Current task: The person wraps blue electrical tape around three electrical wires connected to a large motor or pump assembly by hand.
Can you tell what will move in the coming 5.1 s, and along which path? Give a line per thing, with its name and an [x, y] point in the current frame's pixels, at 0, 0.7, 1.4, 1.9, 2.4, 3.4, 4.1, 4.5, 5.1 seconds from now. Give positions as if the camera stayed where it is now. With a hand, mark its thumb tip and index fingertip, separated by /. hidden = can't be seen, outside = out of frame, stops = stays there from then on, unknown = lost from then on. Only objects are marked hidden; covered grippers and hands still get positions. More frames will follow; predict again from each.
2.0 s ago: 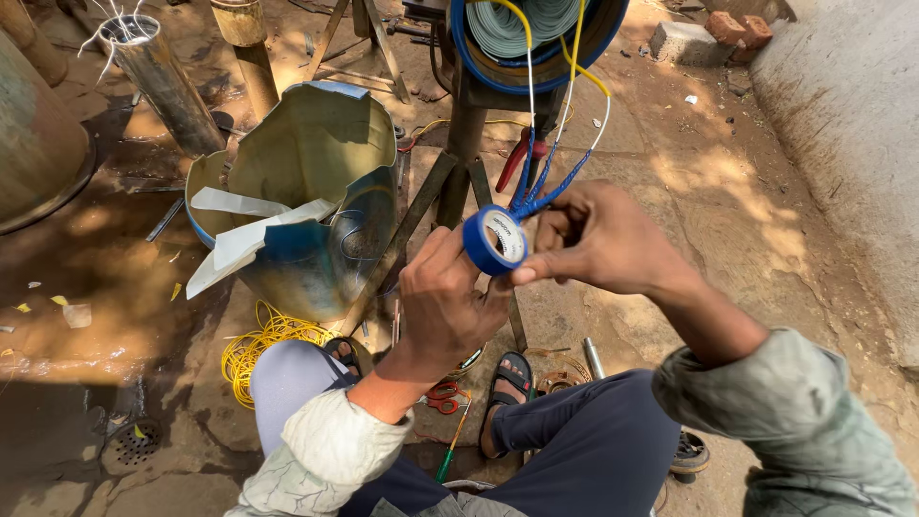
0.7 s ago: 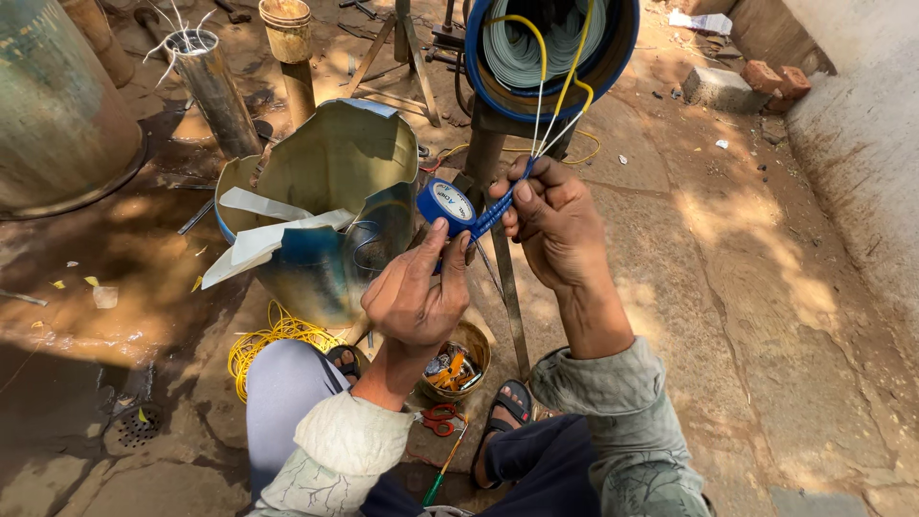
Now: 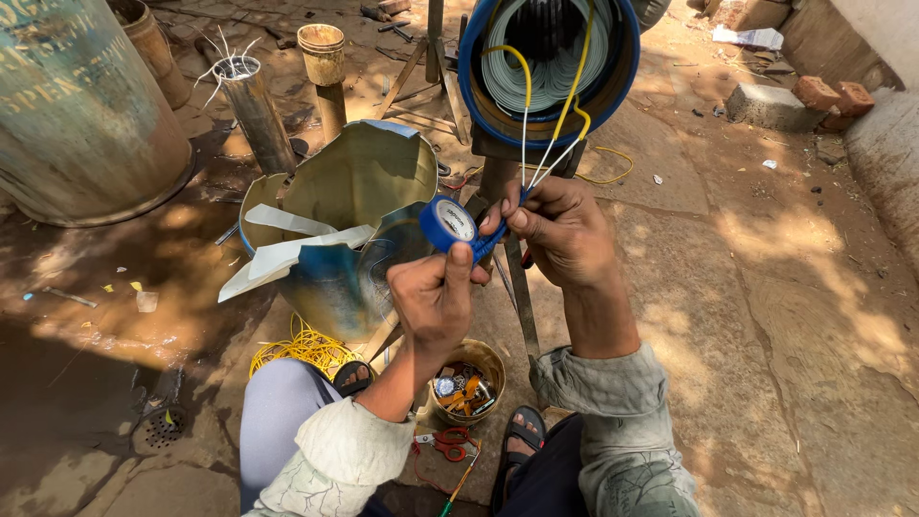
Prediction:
blue electrical tape roll: [449, 224] [503, 266] [475, 251] [502, 235] [479, 215] [493, 186] [488, 167] [504, 172] [516, 182]
taped three-wire cable bundle: [492, 237] [497, 221] [477, 206] [478, 227] [499, 226] [508, 202] [497, 187] [510, 186] [506, 167]
left hand: [483, 256]/[480, 266] [482, 271]/[489, 222] [450, 252]/[455, 220] [469, 263]/[474, 255] [479, 248]/[483, 257] [500, 232]/[482, 247] [478, 207]/[472, 215] [507, 205]/[481, 223] [475, 209]/[478, 203]
right hand: [513, 213]/[504, 205] [509, 305]/[497, 233] [485, 292]/[470, 228] [509, 275]/[467, 217] [495, 229]/[469, 187] [487, 156]/[481, 132] [507, 190]/[482, 144] [486, 136]/[482, 115] [541, 143]/[508, 118]

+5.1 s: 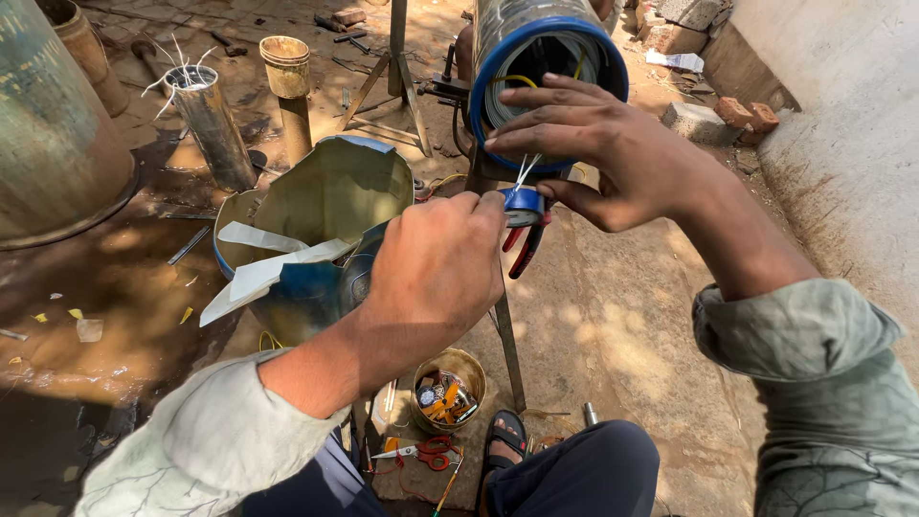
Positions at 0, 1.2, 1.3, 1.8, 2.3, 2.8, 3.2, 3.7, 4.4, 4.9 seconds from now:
blue electrical tape roll: [523, 207] [488, 202] [503, 212] [475, 135] [483, 186] [489, 152] [524, 204] [497, 294] [476, 364] [478, 370]
taped three-wire cable bundle: [514, 194] [480, 192] [476, 191] [468, 182] [465, 185] [468, 188] [472, 203] [489, 264] [498, 285] [513, 285]
left hand: [487, 232]/[488, 226] [466, 204]/[465, 197] [469, 207]/[471, 196] [463, 199]/[464, 180] [459, 200]/[466, 183] [465, 204]/[465, 184] [472, 213]/[471, 198] [489, 292]/[494, 242] [467, 364]/[470, 349] [472, 357]/[470, 350]
right hand: [542, 172]/[514, 150] [516, 219]/[490, 175] [515, 202]/[504, 181] [483, 173]/[505, 131] [500, 206]/[484, 145] [510, 196]/[510, 144] [516, 205]/[507, 178] [816, 114]/[795, 100] [464, 376]/[473, 359] [472, 384]/[480, 373]

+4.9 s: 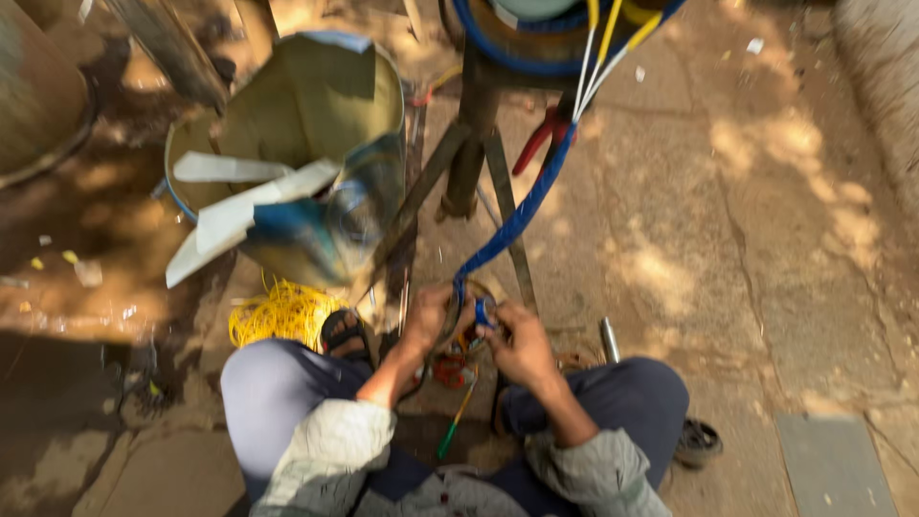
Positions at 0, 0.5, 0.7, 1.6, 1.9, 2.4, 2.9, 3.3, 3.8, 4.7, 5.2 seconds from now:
blue electrical tape roll: [484, 313] [497, 304] [498, 301] [502, 300] [502, 304] [499, 306] [508, 299] [431, 305] [377, 370] [425, 363] [400, 368]
taped three-wire cable bundle: [523, 215] [523, 223] [525, 219] [524, 218] [530, 221] [520, 223] [533, 209] [502, 234] [480, 223] [509, 226] [510, 258]
left hand: [476, 301]/[474, 292] [487, 308]/[483, 296] [483, 302]/[478, 295] [486, 311]/[481, 297] [490, 310]/[483, 297] [484, 312]/[477, 299] [437, 307]/[457, 290] [411, 335]/[404, 282] [397, 342]/[406, 321] [437, 350]/[449, 339] [439, 376]/[473, 398]
right hand: [478, 329]/[486, 316] [489, 324]/[495, 306] [493, 324]/[493, 305] [496, 323]/[495, 302] [500, 329]/[493, 305] [494, 329]/[494, 310] [508, 323]/[508, 309] [449, 331]/[438, 310] [410, 410]/[395, 375] [449, 411]/[445, 339] [393, 356]/[384, 331]

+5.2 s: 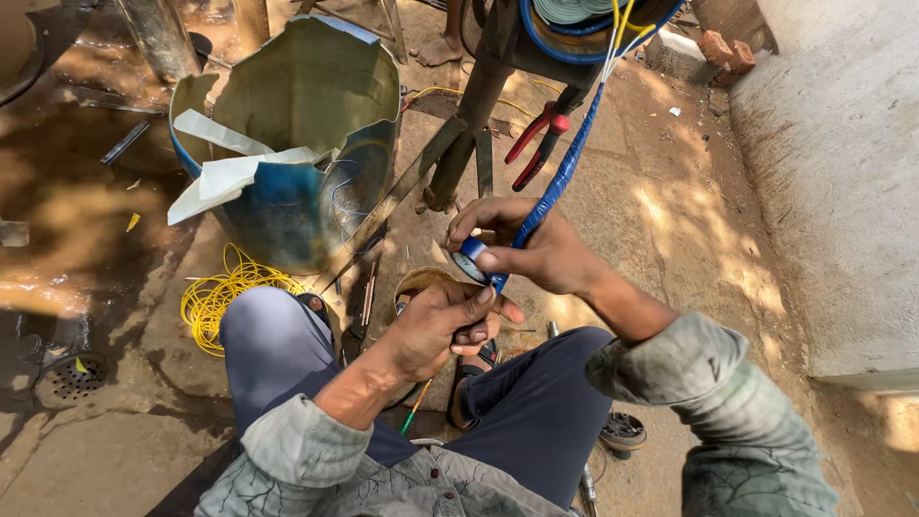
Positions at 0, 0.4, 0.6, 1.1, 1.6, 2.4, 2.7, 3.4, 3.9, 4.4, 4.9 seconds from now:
blue electrical tape roll: [472, 260] [510, 290] [467, 251] [521, 283] [543, 274] [482, 226] [531, 242] [527, 251] [536, 245] [542, 221] [553, 205]
taped three-wire cable bundle: [554, 191] [551, 191] [559, 197] [568, 191] [568, 196] [566, 186] [562, 185] [574, 173] [565, 164] stops
left hand: [484, 289]/[507, 313] [485, 295]/[501, 292] [501, 299]/[514, 295] [501, 292]/[514, 286] [500, 294]/[509, 287] [508, 277]/[514, 270] [487, 265]/[496, 247] [488, 253]/[515, 226] [495, 232]/[500, 223] [502, 221]/[506, 205] [501, 216]/[506, 210]
right hand: [471, 247]/[459, 231] [528, 313]/[508, 267] [467, 253]/[467, 210] [558, 344]/[521, 291] [552, 313]/[515, 261] [482, 241]/[485, 215] [534, 280]/[510, 242] [553, 279]/[530, 223] [554, 286]/[525, 227] [557, 248]/[523, 212] [559, 233]/[525, 175]

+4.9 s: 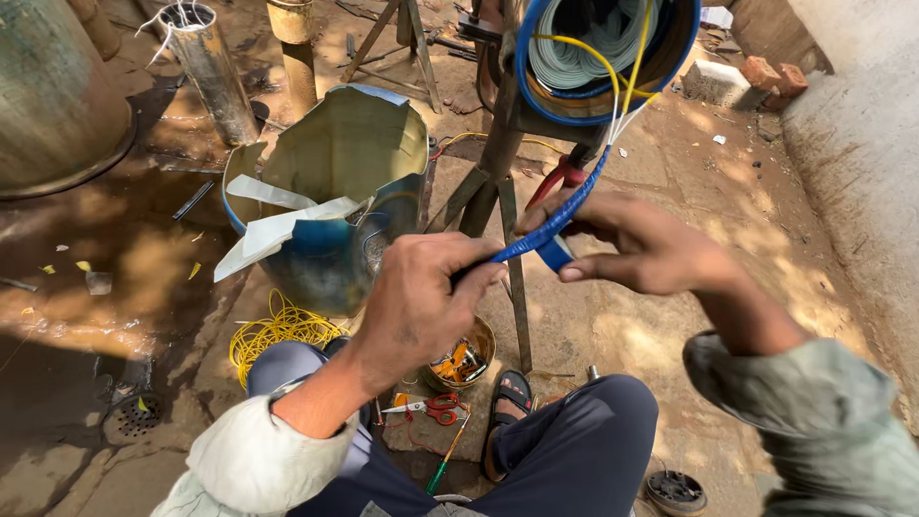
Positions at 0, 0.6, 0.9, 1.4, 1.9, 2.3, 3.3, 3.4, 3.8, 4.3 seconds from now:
blue electrical tape roll: [554, 253] [561, 235] [515, 222] [525, 188] [554, 187] [562, 192] [587, 170] [527, 138] [576, 181] [586, 178]
taped three-wire cable bundle: [557, 220] [547, 213] [555, 212] [551, 215] [535, 214] [535, 191] [535, 192] [539, 196] [515, 182] [517, 188]
left hand: [497, 269]/[502, 262] [515, 254]/[511, 245] [539, 252]/[522, 255] [531, 249]/[531, 231] [526, 239]/[528, 217] [521, 228]/[520, 203] [513, 221]/[517, 192] [521, 226]/[524, 200] [498, 212]/[501, 188] [503, 210]/[509, 183]
right hand: [561, 281]/[526, 224] [571, 268]/[538, 223] [507, 198]/[497, 175] [550, 201]/[522, 166] [572, 222]/[543, 199] [573, 219]/[536, 179] [617, 222]/[573, 181] [547, 124]/[529, 120] [630, 192]/[571, 160] [621, 175]/[570, 160]

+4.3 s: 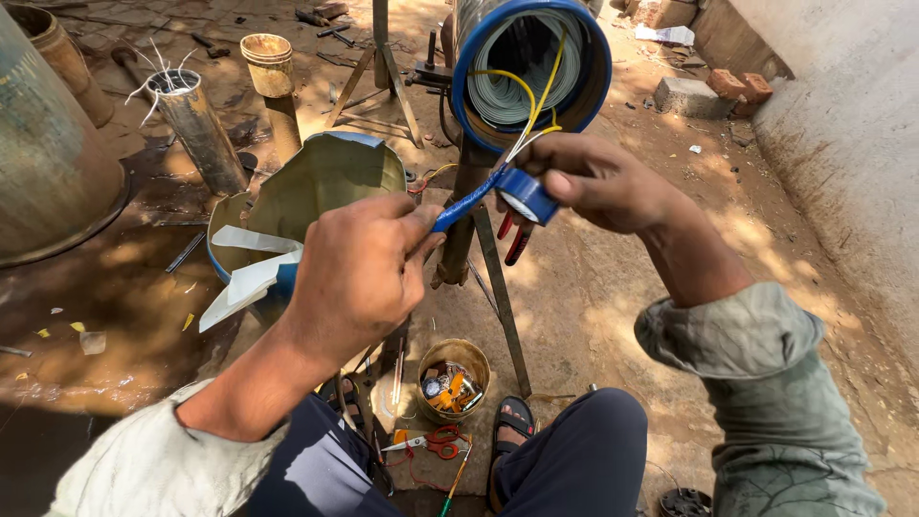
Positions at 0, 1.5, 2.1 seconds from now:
blue electrical tape roll: [527, 197] hidden [463, 385]
taped three-wire cable bundle: [454, 213] [499, 257] [511, 273]
left hand: [443, 234]/[447, 209] [490, 279]/[489, 261] [459, 349]/[457, 328]
right hand: [555, 192]/[513, 182] [708, 75]/[664, 105] [457, 378]/[453, 386]

